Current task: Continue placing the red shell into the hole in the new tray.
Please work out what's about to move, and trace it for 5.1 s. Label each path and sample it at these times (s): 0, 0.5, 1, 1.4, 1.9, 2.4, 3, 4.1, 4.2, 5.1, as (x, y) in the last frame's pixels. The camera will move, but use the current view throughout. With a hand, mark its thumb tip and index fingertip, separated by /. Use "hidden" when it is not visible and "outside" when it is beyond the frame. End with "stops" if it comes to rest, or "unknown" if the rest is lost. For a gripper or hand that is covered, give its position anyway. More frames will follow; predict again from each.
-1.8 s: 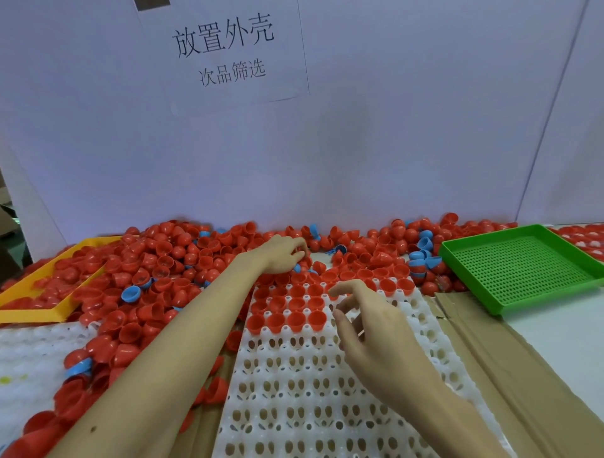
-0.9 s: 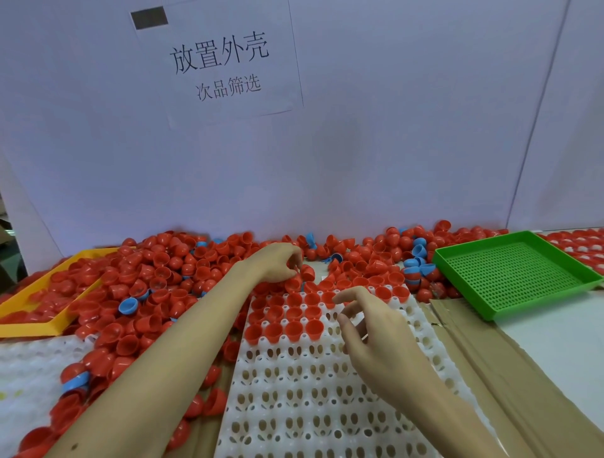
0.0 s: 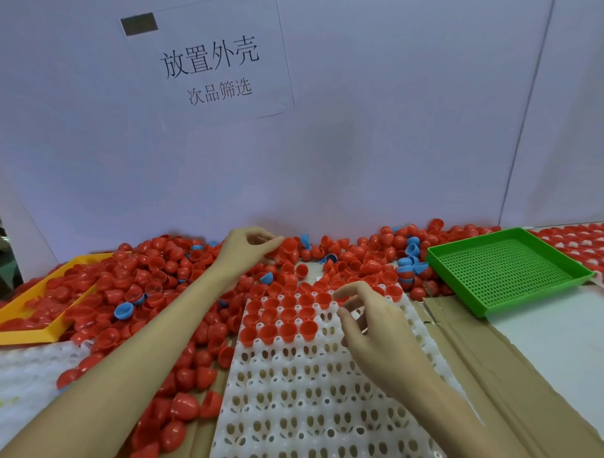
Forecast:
red plastic shell: (288, 246) (289, 325) (284, 322) (282, 324) (281, 326) hidden hidden hidden hidden hidden
red plastic shell: hidden hidden hidden hidden hidden hidden hidden (305, 327) (304, 324) (288, 313)
red plastic shell: hidden hidden hidden hidden hidden hidden hidden (312, 314) (318, 311) (303, 329)
left hand: (282, 240)/(278, 244) (266, 297)/(300, 311) (275, 314)/(292, 303) (295, 331)/(295, 312) (293, 330)/(296, 319) (336, 299)/(327, 306) (339, 262)/(337, 258) (304, 325)/(305, 318) (314, 335)/(303, 311) (298, 325)/(297, 306)
right hand: (340, 306)/(334, 294) (305, 331)/(302, 307) (311, 319)/(301, 297) (298, 336)/(307, 310) (357, 306)/(347, 290) (360, 296)/(357, 282) (370, 289)/(362, 278) (317, 321)/(307, 296) (323, 318)/(313, 295) (311, 326)/(304, 320)

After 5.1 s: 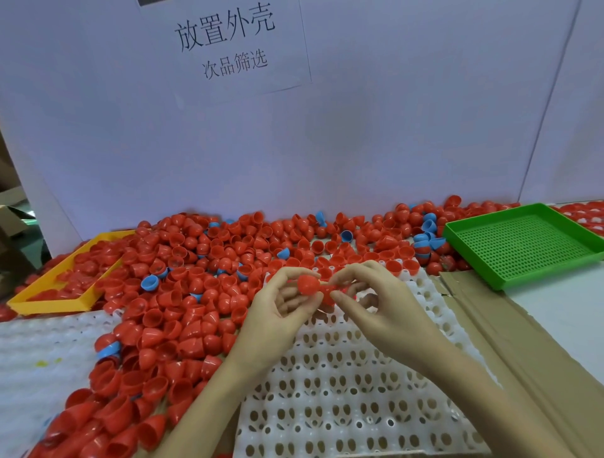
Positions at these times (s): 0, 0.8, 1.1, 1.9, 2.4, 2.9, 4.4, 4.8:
red plastic shell: (309, 284) (345, 299) stops
red plastic shell: (329, 295) (366, 291) (364, 294) stops
red plastic shell: hidden hidden hidden hidden (310, 247) (289, 279) (306, 281) (327, 282)
red plastic shell: hidden hidden hidden hidden (322, 246) (309, 275) (309, 296) (378, 275)
left hand: (322, 293)/(320, 276) (350, 334)/(354, 331) (352, 335)/(356, 334) (348, 336)/(352, 334) (326, 307)/(332, 300) (301, 283)/(299, 266) (303, 283)/(316, 287) (305, 298)/(312, 298)
right hand: (334, 294)/(327, 288) (359, 286)/(360, 278) (370, 283)/(366, 292) (380, 242)/(376, 242) (328, 236)/(319, 228) (323, 289)/(317, 256) (313, 301)/(312, 291) (366, 274)/(377, 281)

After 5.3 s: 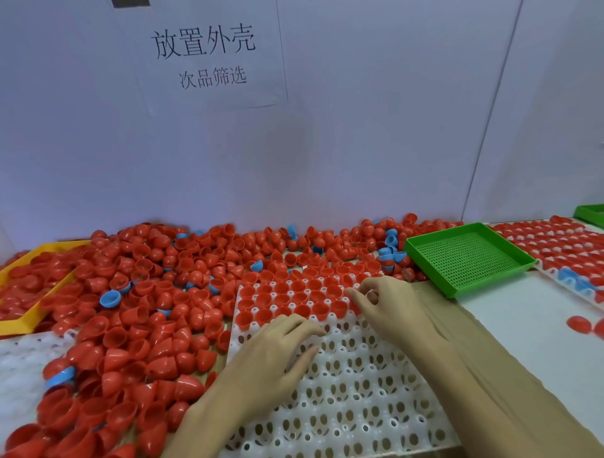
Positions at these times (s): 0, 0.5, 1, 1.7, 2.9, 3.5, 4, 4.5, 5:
red plastic shell: (330, 293) (350, 293) stops
red plastic shell: hidden hidden hidden (321, 293) (348, 288) (374, 303) stops
red plastic shell: hidden hidden hidden hidden hidden hidden hidden (363, 248) (323, 259)
left hand: (320, 344)/(329, 328) (316, 340)/(327, 328) (314, 337)/(326, 324) (309, 321)/(312, 304) (285, 304)/(284, 285) (295, 318)/(303, 314) (306, 330)/(313, 332) (303, 327)/(309, 327) (303, 313)/(305, 298)
right hand: (345, 286)/(354, 300) (365, 242)/(361, 247) (362, 251)/(363, 258) (330, 299)/(321, 288) (340, 298)/(343, 300) (362, 296)/(373, 307) (357, 254)/(354, 250) (373, 251)/(368, 251) (321, 274)/(321, 266)

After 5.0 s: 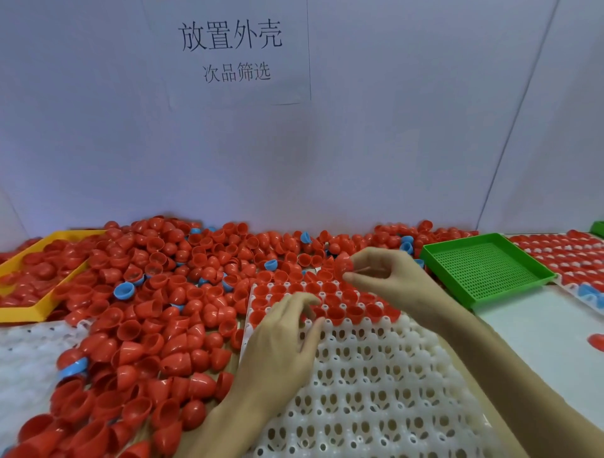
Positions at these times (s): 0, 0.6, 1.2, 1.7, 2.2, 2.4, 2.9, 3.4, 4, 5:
red plastic shell: (344, 263) (241, 283) (259, 294) hidden hidden hidden hidden hidden hidden hidden
blue plastic shell: hidden (396, 261) (399, 260) (351, 263) (337, 299) (338, 301) (329, 315) (400, 289) (405, 301) (399, 297)
blue plastic shell: hidden (406, 268) (378, 279) (354, 288) (334, 320) (327, 324) (308, 319) (362, 316) (410, 313) (408, 309)
left hand: (324, 317)/(326, 302) (257, 288)/(241, 258) (274, 294)/(277, 289) (296, 300)/(297, 287) (327, 322)/(323, 297) (342, 332)/(331, 304) (304, 295)/(314, 299) (300, 295)/(302, 303) (311, 325)/(307, 299) (296, 319)/(276, 294)
right hand: (342, 278)/(342, 270) (346, 305)/(335, 295) (408, 263)/(399, 258) (343, 278)/(340, 259) (338, 298)/(328, 287) (334, 302)/(331, 298) (324, 322)/(315, 306) (393, 297)/(411, 303) (394, 299)/(401, 300) (401, 275)/(399, 275)

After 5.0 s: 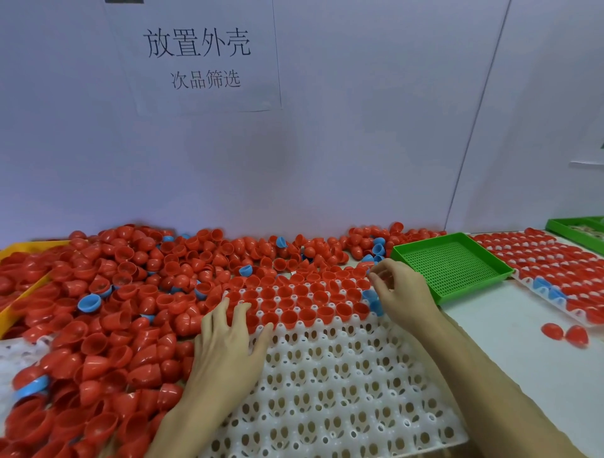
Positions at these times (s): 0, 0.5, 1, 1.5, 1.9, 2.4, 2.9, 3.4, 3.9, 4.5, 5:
red plastic shell: hidden hidden (343, 233) (285, 309) (245, 288) (255, 316) (266, 320) (226, 363) (226, 363) (226, 363) hidden
red plastic shell: hidden hidden (351, 233) (302, 306) (301, 245) hidden hidden hidden hidden hidden hidden
red plastic shell: hidden hidden hidden (286, 331) (258, 307) (271, 310) (280, 306) (228, 339) (228, 341) hidden hidden
red plastic shell: hidden hidden hidden hidden hidden hidden hidden hidden hidden (286, 256) (280, 299)
left hand: (269, 323)/(249, 299) (258, 315)/(242, 299) (261, 314)/(253, 301) (310, 333)/(301, 282) (258, 295)/(249, 274) (270, 316)/(260, 283) (265, 304)/(265, 296) (227, 332)/(240, 332) (234, 326)/(236, 326) (238, 306)/(237, 312) (277, 315)/(260, 267)
right hand: (371, 275)/(369, 275) (371, 239)/(353, 221) (337, 240)/(342, 228) (275, 319)/(277, 303) (282, 248)/(289, 235) (267, 318)/(262, 301) (282, 325)/(282, 289) (292, 312)/(278, 306) (297, 249)/(287, 245) (283, 262)/(284, 256) (284, 297)/(289, 301)

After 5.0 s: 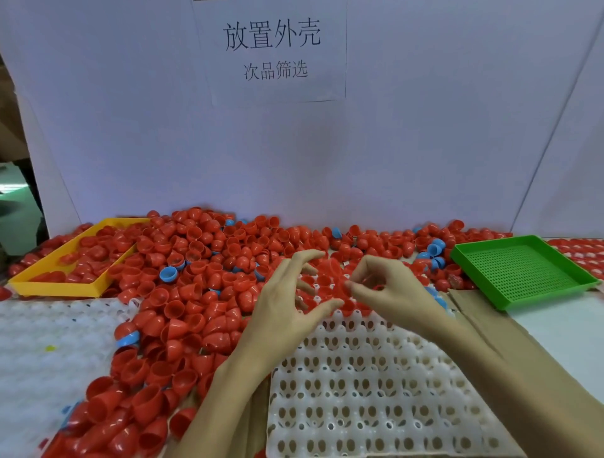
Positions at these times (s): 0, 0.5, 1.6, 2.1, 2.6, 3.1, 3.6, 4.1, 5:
red plastic shell: (340, 286) (337, 311) (310, 339) stops
red plastic shell: hidden hidden hidden (337, 255) (348, 269) (335, 314) (333, 327) (332, 339) (332, 339)
left hand: (343, 301)/(327, 253) (337, 310)/(337, 259) (326, 303)/(323, 311) (316, 293)/(316, 298) (321, 293)/(321, 268) (324, 303)/(331, 301) (333, 310)/(338, 309) (336, 318)/(341, 318) (311, 292)/(315, 291)
right hand: (345, 285)/(351, 289) (355, 306)/(333, 277) (340, 288)/(334, 287) (347, 250)/(336, 248) (357, 265)/(344, 261) (340, 313)/(343, 305) (337, 323)/(338, 322) (359, 276)/(352, 278) (354, 240)/(353, 242)

